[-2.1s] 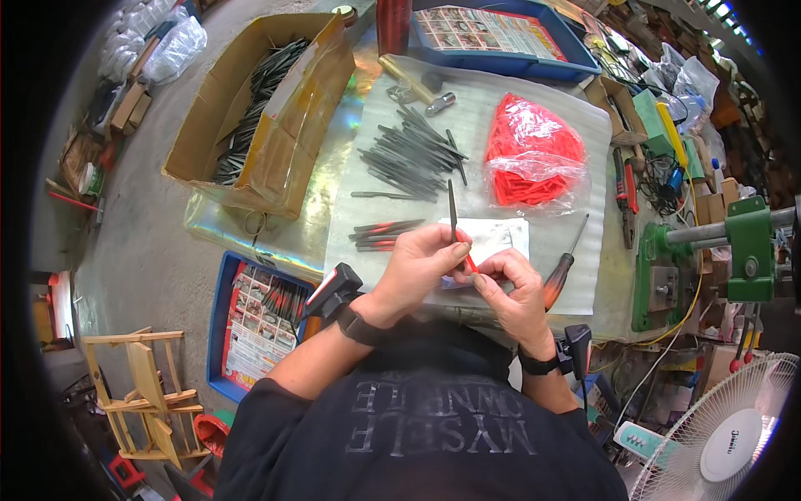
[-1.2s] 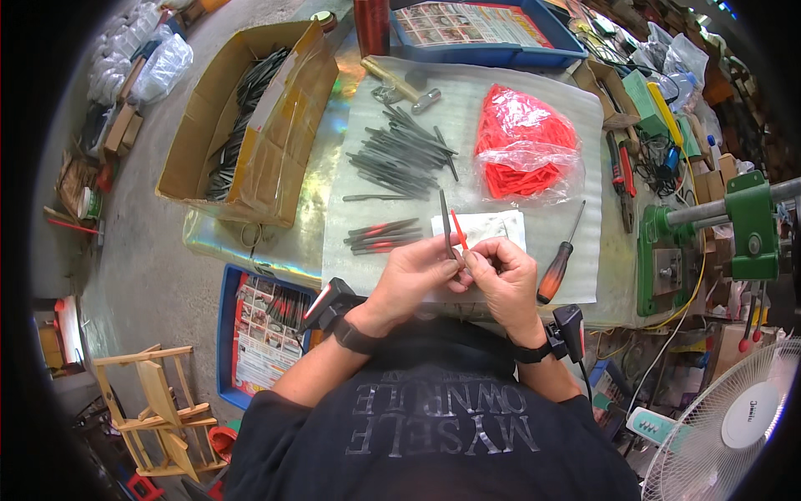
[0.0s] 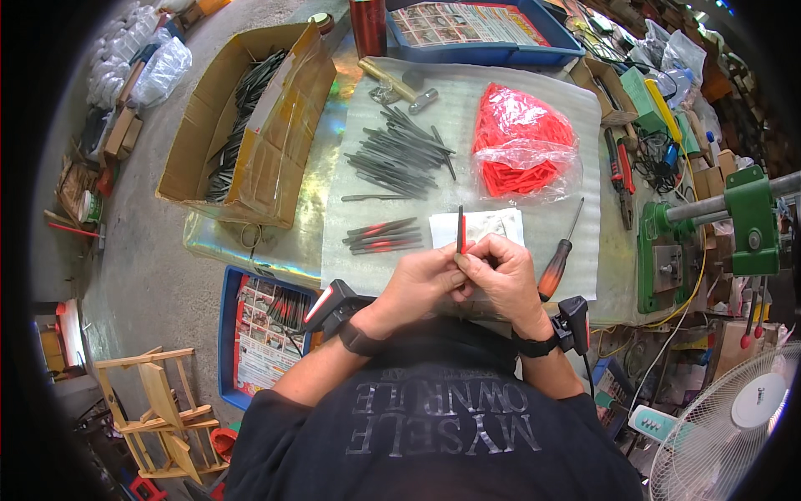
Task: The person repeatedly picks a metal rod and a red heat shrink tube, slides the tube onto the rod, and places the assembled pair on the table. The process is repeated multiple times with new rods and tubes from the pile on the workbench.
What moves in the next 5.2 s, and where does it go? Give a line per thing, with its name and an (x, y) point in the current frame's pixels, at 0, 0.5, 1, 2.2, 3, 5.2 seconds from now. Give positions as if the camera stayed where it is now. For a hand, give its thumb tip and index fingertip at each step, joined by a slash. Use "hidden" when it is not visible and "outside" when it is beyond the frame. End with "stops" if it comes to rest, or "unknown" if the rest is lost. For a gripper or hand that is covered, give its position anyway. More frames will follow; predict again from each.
orange and black screwdriver: (559, 257) (559, 257) (558, 264) (568, 203) (540, 220) (548, 257)
black metal rod: (459, 238) (486, 236) (464, 231) (466, 238) (462, 239) (384, 228)
red tube: (464, 238) (489, 234) (468, 228) (471, 236) (465, 239) (382, 230)
left hand: (466, 274)/(477, 248) (469, 275)/(475, 237) (442, 251)/(443, 243) (439, 244)/(441, 242) (443, 244)/(443, 243) (358, 238)/(356, 235)
right hand: (460, 255)/(461, 260) (481, 243)/(472, 237) (556, 228)/(571, 223) (544, 179)/(554, 187) (495, 196)/(507, 200) (571, 228)/(569, 220)

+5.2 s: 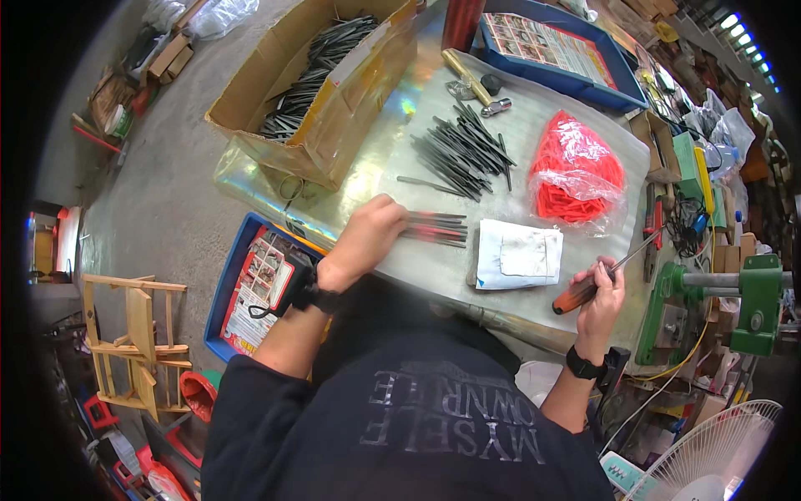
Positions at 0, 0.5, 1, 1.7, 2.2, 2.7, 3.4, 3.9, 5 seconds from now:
orange and black screwdriver: (591, 286) (584, 311) (598, 318) stops
black metal rod: (427, 184) (430, 187) (466, 218) (479, 231) (496, 240) (506, 234) (517, 236) (514, 243) (517, 252)
red tube: hidden hidden hidden hidden (584, 212) (570, 238) (524, 252) (521, 249) (515, 253)
left hand: (402, 220)/(401, 217) (411, 185)/(411, 181) (449, 235)/(451, 225) (463, 259)/(464, 245) (479, 266)/(484, 256) (489, 260)/(495, 249) (506, 264)/(512, 253) (502, 275)/(511, 251) (502, 282)/(509, 278)
right hand: (602, 266)/(602, 258) (586, 286)/(594, 286) (597, 245)/(601, 238) (584, 215)/(589, 210) (587, 203)/(588, 205) (602, 227)/(596, 228) (524, 254)/(518, 255) (514, 256)/(506, 259) (513, 259)/(509, 252)

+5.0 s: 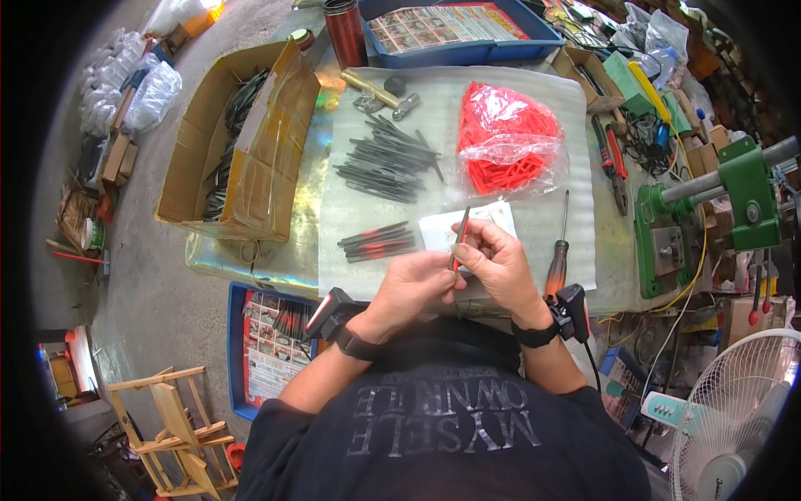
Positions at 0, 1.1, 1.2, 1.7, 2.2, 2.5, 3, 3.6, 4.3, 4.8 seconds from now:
orange and black screwdriver: (559, 258) (567, 251) (566, 229) (529, 194) (550, 202) (526, 204) (501, 208) (495, 213) (487, 217) (564, 250)
black metal rod: (459, 239) (460, 238) (460, 237) (459, 239) (462, 239) (456, 240) (453, 241) (455, 241) (452, 239) (379, 233)
red tube: (459, 240) (466, 236) (466, 235) (466, 237) (466, 237) (460, 239) (458, 240) (458, 240) (455, 238) (376, 235)
left hand: (455, 272)/(463, 266) (435, 246)/(436, 242) (435, 247)/(435, 245) (431, 250)/(434, 249) (426, 256)/(432, 251) (431, 253)/(434, 250) (443, 246)/(442, 242) (443, 245)/(444, 240) (428, 243)/(433, 241) (352, 242)/(351, 241)
right hand: (458, 247)/(455, 241) (561, 230)/(568, 216) (570, 214)/(570, 194) (501, 169)/(511, 176) (510, 183)/(522, 190) (491, 188)/(502, 192) (466, 201)/(480, 202) (458, 213)/(476, 205) (474, 203)/(483, 200) (578, 227)/(575, 216)

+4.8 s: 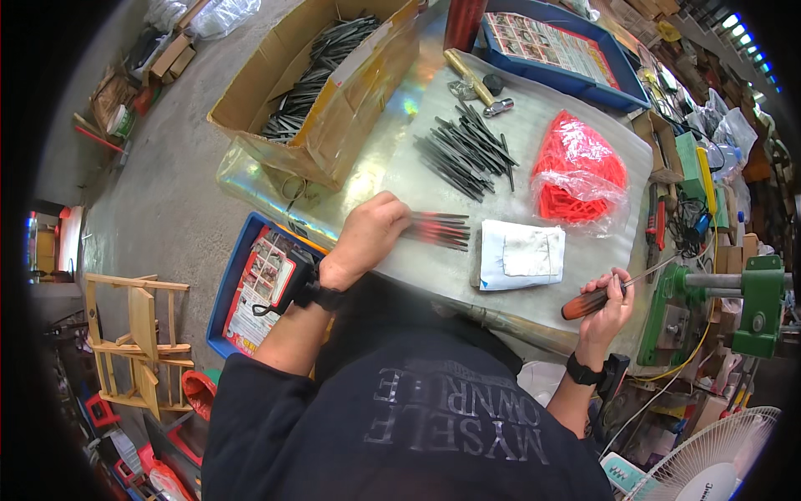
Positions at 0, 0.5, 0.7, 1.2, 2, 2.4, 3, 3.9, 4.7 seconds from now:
orange and black screwdriver: (603, 296) (587, 303) (585, 302) (596, 296) stops
black metal rod: hidden hidden hidden (460, 182) (515, 273) (512, 276) (520, 231) (525, 240) (525, 244)
red tube: hidden hidden hidden hidden hidden hidden (545, 260) (529, 246) (531, 243)
left hand: (407, 216)/(406, 216) (440, 175)/(446, 169) (437, 178)/(441, 171) (454, 185)/(458, 176) (487, 273)/(496, 270) (482, 287)/(489, 285) (500, 259)/(506, 261) (506, 266)/(510, 262) (508, 274)/(511, 277)
right hand: (615, 279)/(615, 269) (591, 286)/(600, 284) (589, 285)/(600, 283) (606, 284)/(611, 275) (540, 261)/(541, 257) (582, 199)/(588, 202) (547, 255)/(552, 249) (522, 252)/(515, 257) (519, 261)/(515, 254)

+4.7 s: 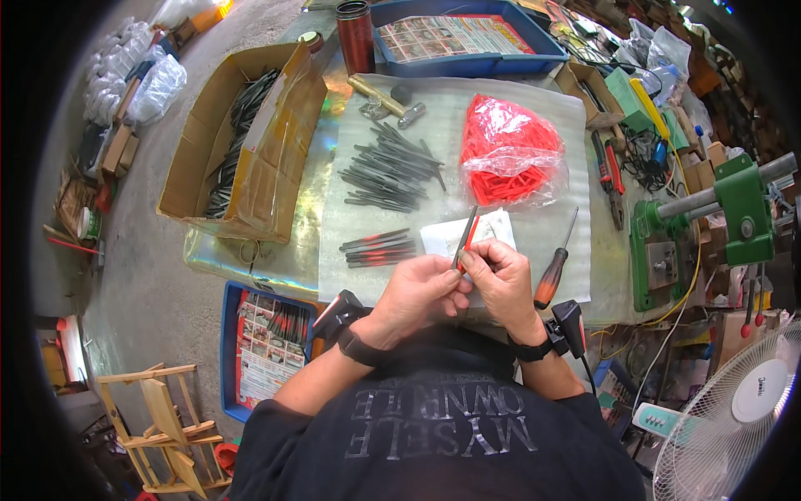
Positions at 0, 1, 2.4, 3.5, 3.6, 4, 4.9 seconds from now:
orange and black screwdriver: (556, 266) (556, 266) (551, 217) (506, 217) (532, 220) (502, 221) (462, 226)
black metal rod: (464, 238) (471, 249) (459, 249) (452, 252) (456, 251) (451, 251) (450, 253)
red tube: (471, 235) (472, 247) (465, 246) (456, 250) (462, 249) (456, 251) (452, 253)
left hand: (456, 272)/(461, 273) (458, 280)/(467, 281) (426, 260)/(432, 257) (428, 266)/(431, 260) (428, 267)/(431, 261) (439, 256)/(437, 255) (442, 253)/(442, 252)
right hand: (463, 256)/(459, 250) (468, 262)/(459, 256) (544, 219)/(562, 185) (480, 203)/(492, 204) (494, 204)/(509, 206) (470, 212)/(483, 213) (445, 209)/(452, 212)

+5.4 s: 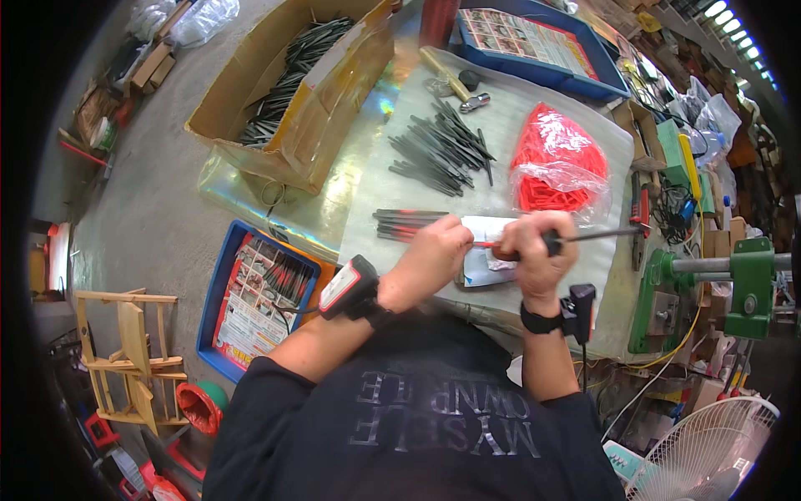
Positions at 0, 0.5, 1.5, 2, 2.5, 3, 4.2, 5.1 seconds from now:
orange and black screwdriver: (547, 243) (591, 283) (584, 288) stops
black metal rod: (479, 244) (414, 215) (417, 213) hidden hidden hidden hidden hidden
red tube: (484, 244) (409, 217) (410, 214) hidden hidden hidden hidden hidden
black metal rod: hidden hidden (416, 188) (504, 270) (489, 266) (488, 271) (477, 198) (482, 218)
red tube: hidden hidden hidden hidden hidden hidden (490, 251) (493, 220)
left hand: (466, 242)/(468, 239) (383, 225)/(382, 223) (394, 191)/(397, 182) (478, 278)/(484, 269) (463, 279)/(467, 271) (462, 285)/(466, 277) (481, 236)/(484, 233) (482, 256)/(493, 225)
right hand: (522, 221)/(530, 225) (599, 265)/(603, 255) (590, 274)/(599, 270) (536, 264)/(531, 258) (553, 210)/(552, 202) (551, 215)/(550, 207) (492, 261)/(498, 254) (494, 239)/(486, 235)

